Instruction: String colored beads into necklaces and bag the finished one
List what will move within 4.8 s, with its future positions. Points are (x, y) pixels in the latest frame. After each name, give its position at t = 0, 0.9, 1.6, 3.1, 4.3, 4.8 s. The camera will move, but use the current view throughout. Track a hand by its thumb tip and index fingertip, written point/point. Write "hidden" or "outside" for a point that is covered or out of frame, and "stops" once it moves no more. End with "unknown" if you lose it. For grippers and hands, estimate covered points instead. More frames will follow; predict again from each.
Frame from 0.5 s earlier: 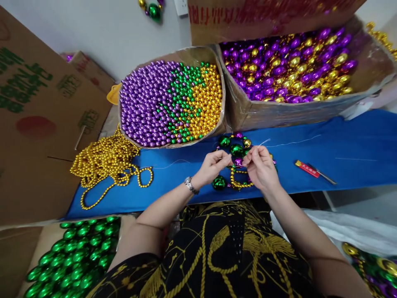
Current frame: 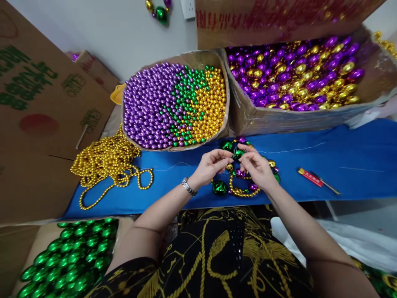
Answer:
left hand: (231, 160)/(231, 157) (228, 171)/(237, 171) (232, 167)/(232, 169) (235, 161)/(234, 165) (234, 167)/(234, 165) (231, 169)/(236, 168)
right hand: (243, 160)/(240, 162) (238, 165)/(244, 171) (243, 167)/(244, 171) (238, 164)/(233, 159) (230, 171)/(227, 168) (236, 168)/(237, 170)

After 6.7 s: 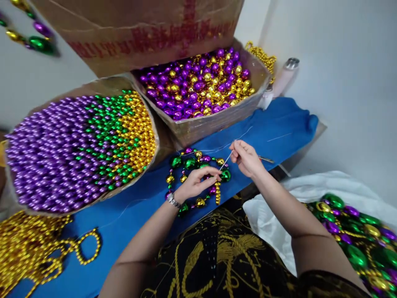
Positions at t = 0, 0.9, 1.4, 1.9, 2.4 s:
metal thread snips: (267, 160) (224, 172) (261, 150) (268, 160) (268, 160)
red lighter with yellow tip: (251, 158) (251, 158) (251, 158) (240, 158) (225, 160)
left hand: (216, 180)/(220, 172) (219, 180)/(223, 163) (217, 180)/(221, 162) (217, 179)/(219, 158) (216, 179)/(218, 156)
right hand: (236, 142)/(230, 149) (230, 172)/(224, 175) (260, 152)/(262, 149) (239, 161)/(236, 157) (219, 164)/(225, 167)

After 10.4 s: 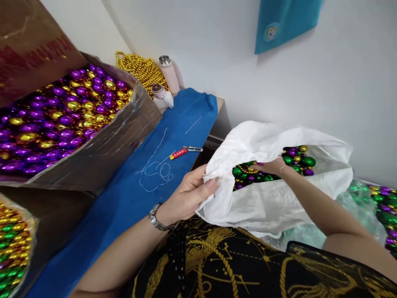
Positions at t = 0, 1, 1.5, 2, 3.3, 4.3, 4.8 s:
metal thread snips: (194, 149) (194, 149) (194, 149) hidden (184, 169) (189, 157) (191, 152)
large white sack: hidden (263, 195) (246, 182) (140, 243) stops
long white thread: (155, 168) (155, 168) (155, 168) (155, 168) (160, 169) (167, 168) (137, 176)
left hand: (216, 181)/(229, 169) (216, 185)/(221, 189) (222, 197)/(218, 191) (178, 208)/(184, 200) (142, 183)/(147, 180) (134, 162)/(138, 156) outside
right hand: (258, 158)/(260, 153) (278, 201)/(280, 200) unknown

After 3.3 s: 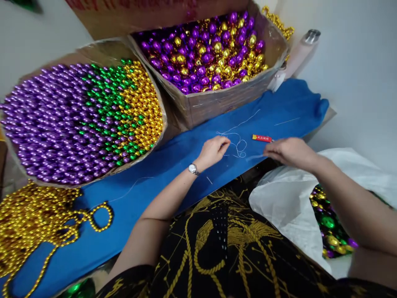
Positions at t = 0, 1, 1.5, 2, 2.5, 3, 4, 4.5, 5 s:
metal thread snips: (257, 156) (269, 150) (275, 147) stops
long white thread: (237, 143) (237, 145) (214, 136) (216, 147) (205, 154) (190, 170) (208, 159) (222, 147) (224, 146)
long strand of small gold beads: (34, 223) (34, 223) (34, 223) (34, 223) (34, 223) (34, 223) outside outside outside
left hand: (229, 146)/(231, 146) (233, 125)/(235, 122) (136, 175)/(141, 178) (143, 191)/(150, 184) (155, 215)/(162, 207) (133, 204)/(137, 200) (148, 176)/(152, 172) (169, 171)/(173, 170) (171, 172)/(173, 174)
right hand: (265, 154)/(268, 156) (234, 124)/(233, 125) (267, 108)/(270, 108) (250, 108)/(247, 110) (156, 191)/(152, 189) (151, 167)/(149, 165) (151, 172)/(155, 170) (173, 171)/(171, 167) (174, 176)/(175, 169)

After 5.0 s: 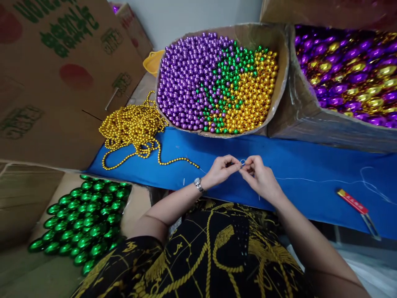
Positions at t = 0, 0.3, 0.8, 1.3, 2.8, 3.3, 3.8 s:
right hand: (241, 170)/(244, 165) (246, 166)/(246, 164) (246, 165)/(243, 158) (245, 162)/(244, 164) (248, 158)/(245, 162) (244, 161)/(244, 165) (258, 151)/(257, 155)

